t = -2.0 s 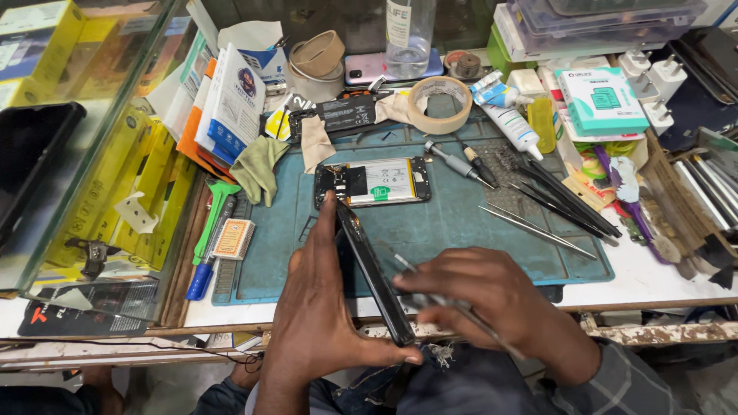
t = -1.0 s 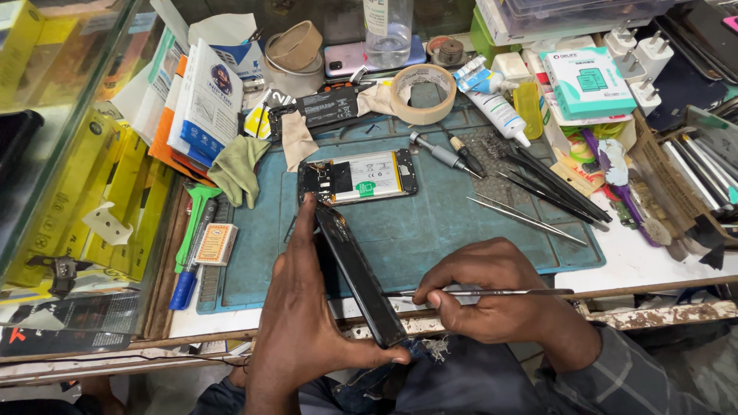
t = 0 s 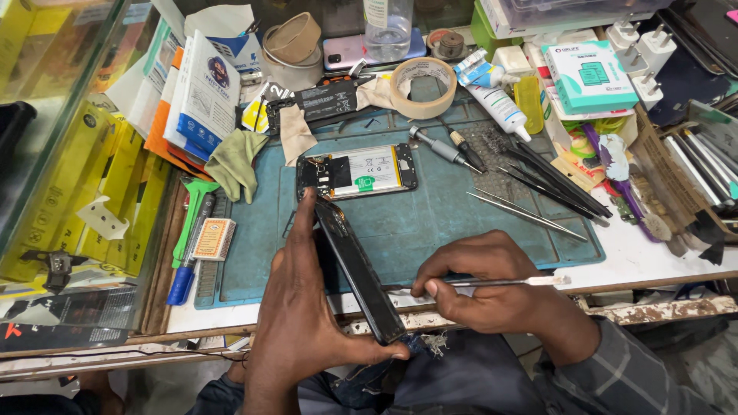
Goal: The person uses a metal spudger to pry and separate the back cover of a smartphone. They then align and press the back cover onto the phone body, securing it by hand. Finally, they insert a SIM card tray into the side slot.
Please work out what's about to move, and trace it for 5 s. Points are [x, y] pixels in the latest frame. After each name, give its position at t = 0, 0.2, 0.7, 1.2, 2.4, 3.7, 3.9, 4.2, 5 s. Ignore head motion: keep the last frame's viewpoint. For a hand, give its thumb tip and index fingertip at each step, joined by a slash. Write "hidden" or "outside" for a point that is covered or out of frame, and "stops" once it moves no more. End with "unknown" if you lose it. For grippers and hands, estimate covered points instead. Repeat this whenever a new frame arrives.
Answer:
black phone back cover: [359, 270] [358, 269] [358, 270] [358, 272] [353, 260] [358, 288] [359, 295] [356, 301] [363, 293]
metal spudger: [479, 284] [489, 283] [492, 281] [491, 287] [455, 294] [448, 335] [443, 330] [432, 337] [426, 332]
left hand: [405, 357]/[298, 190] [405, 356]/[296, 191] [404, 359]/[299, 191] [404, 360]/[301, 191] [393, 347]/[276, 193] [394, 373]/[308, 208] [390, 388]/[315, 212] [384, 397]/[319, 220] [378, 395]/[334, 235]
right hand: [433, 289]/[428, 288] [443, 295]/[441, 299] [447, 293]/[445, 298] [440, 302]/[440, 307] [418, 321]/[417, 302] [435, 344]/[408, 340] [428, 345]/[399, 327] [440, 356]/[394, 325] [422, 345]/[378, 311]

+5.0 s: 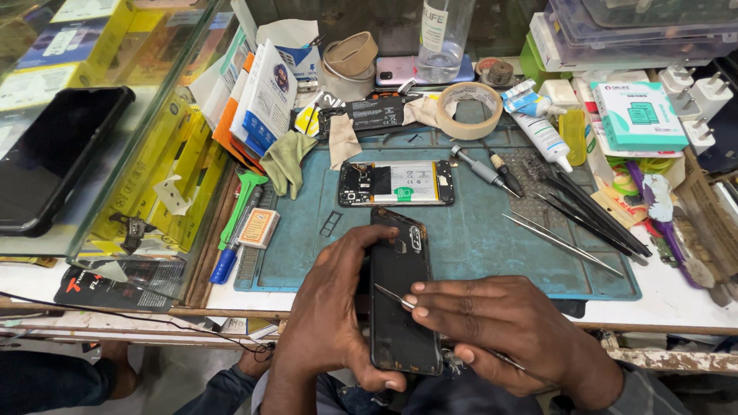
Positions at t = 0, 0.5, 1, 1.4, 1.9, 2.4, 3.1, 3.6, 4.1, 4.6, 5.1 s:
black phone back cover: [405, 290] [407, 294] [412, 287] [408, 265] [413, 250] [415, 270] [411, 265] [412, 258] [410, 258] [408, 259] [405, 254]
metal spudger: [464, 335] [465, 351] [486, 314] [481, 308] [508, 272] [505, 260] [495, 252] [505, 245] [487, 254] [512, 269] [463, 319]
left hand: [409, 389]/[382, 233] [410, 389]/[385, 240] [419, 382]/[383, 231] [423, 371]/[369, 227] [400, 297]/[335, 206] [345, 274]/[322, 199] [372, 306]/[351, 211] [366, 295]/[346, 213] [359, 292]/[346, 213] stops
right hand: [458, 348]/[419, 308] [463, 364]/[425, 338] [485, 354]/[440, 298] [456, 317]/[445, 302] [484, 270]/[464, 260] [489, 262]/[469, 254] [479, 252]/[460, 242] [482, 249]/[468, 230] [462, 259]/[451, 238] [484, 261]/[473, 237] [439, 313]/[424, 296]

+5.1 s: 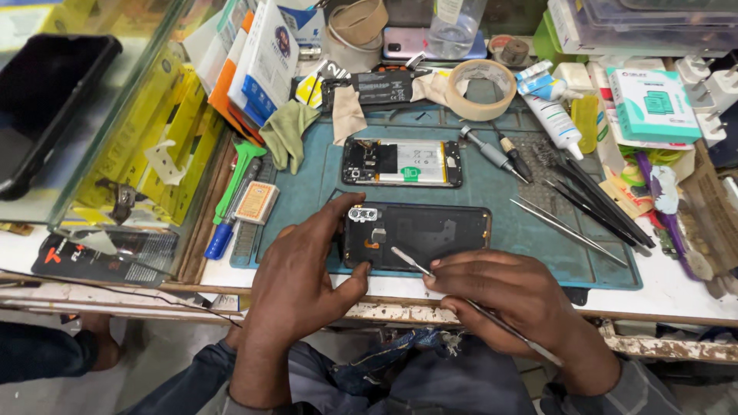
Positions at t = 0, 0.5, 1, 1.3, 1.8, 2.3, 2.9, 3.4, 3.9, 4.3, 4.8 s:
metal spudger: [476, 307] [461, 304] [465, 303] [462, 303] [459, 303] [463, 307] [460, 307] [454, 305] [452, 303] [449, 306] [454, 302]
right hand: [450, 300]/[437, 281] [434, 302]/[434, 285] [437, 306]/[434, 283] [433, 303]/[430, 283] [437, 305]/[425, 277] [436, 305]/[430, 281] [435, 308]/[425, 279] [442, 306]/[419, 274] [437, 307]/[416, 271] [435, 313]/[415, 279] [441, 305]/[418, 271]

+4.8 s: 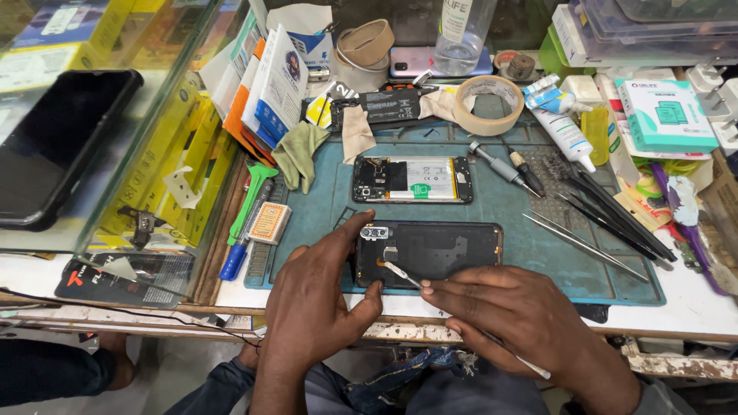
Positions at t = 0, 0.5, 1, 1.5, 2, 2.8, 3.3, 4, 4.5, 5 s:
black phone back cover: [429, 255] [428, 256] [429, 256] [429, 258] [430, 258] [431, 261] [455, 262] stops
metal spudger: [467, 320] [469, 326] [466, 323] [466, 323] [465, 322] [467, 330] [482, 313] [512, 281] [492, 192] [507, 190]
left hand: [374, 292]/[364, 213] [376, 293]/[366, 212] [377, 293]/[364, 212] [378, 294]/[365, 213] [377, 293]/[367, 213] [381, 291]/[365, 215] [388, 297]/[365, 219] [375, 297]/[351, 219] [375, 296]/[345, 216] [430, 331]/[372, 258]
right hand: [454, 324]/[429, 290] [455, 325]/[428, 297] [453, 327]/[428, 293] [450, 328]/[429, 292] [450, 330]/[428, 292] [451, 337]/[431, 300] [451, 396]/[428, 352] [486, 288]/[462, 257] [476, 243]/[447, 185] [487, 218]/[471, 185]

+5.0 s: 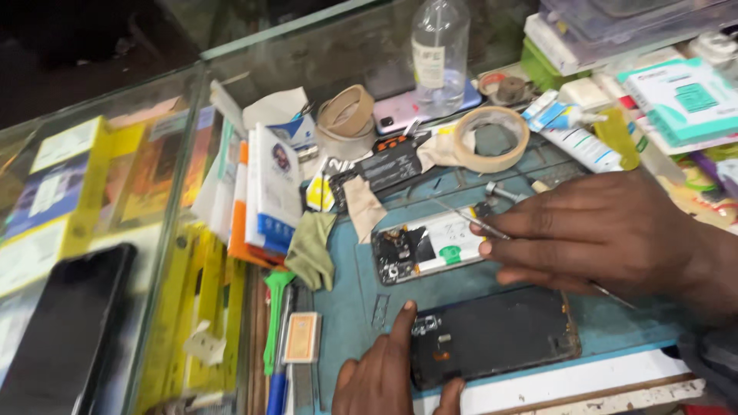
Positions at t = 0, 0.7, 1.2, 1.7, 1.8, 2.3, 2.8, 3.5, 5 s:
metal spudger: [536, 254] [577, 253] [537, 236] [536, 250] [540, 251] [539, 256] [542, 257] [551, 233] [538, 251]
left hand: [456, 385]/[401, 305] [450, 344]/[428, 264] [432, 338]/[411, 262] [435, 337]/[416, 263] [436, 339]/[417, 267] [435, 340]/[416, 275] [389, 293]/[378, 268] [387, 271]/[373, 269] [503, 349]/[497, 337]
right hand: [516, 278]/[501, 247] [547, 257]/[533, 233] [510, 251]/[496, 227] [511, 250]/[493, 235] [510, 253]/[492, 237] [510, 258]/[495, 242] [508, 257]/[493, 243] [523, 260]/[520, 227] [519, 267]/[506, 244]

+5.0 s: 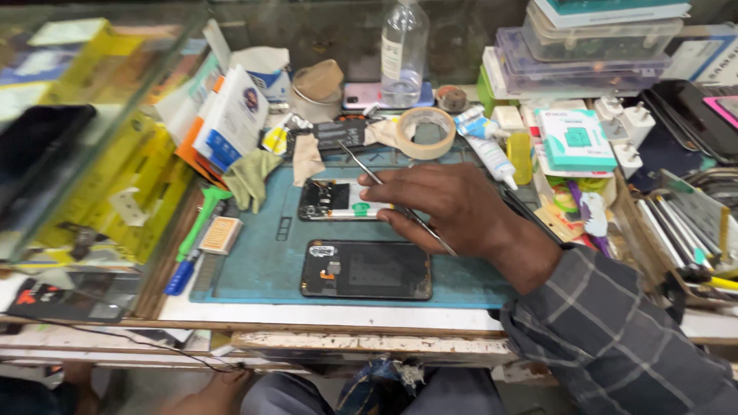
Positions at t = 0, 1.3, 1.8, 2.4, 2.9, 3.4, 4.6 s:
smartphone in black case: [35, 167] [35, 167] [35, 167] [22, 172] outside [3, 153] [30, 161]
left hand: [334, 275]/[329, 266] [245, 261]/[221, 222] [63, 169]/outside [68, 159]/outside [54, 178]/outside [56, 181]/outside [288, 174]/[284, 164]
right hand: [386, 217]/[370, 195] [383, 207]/[365, 184] [380, 211]/[361, 185] [380, 215]/[359, 190] [382, 213]/[364, 189] [385, 204]/[362, 186] [430, 197]/[457, 201]

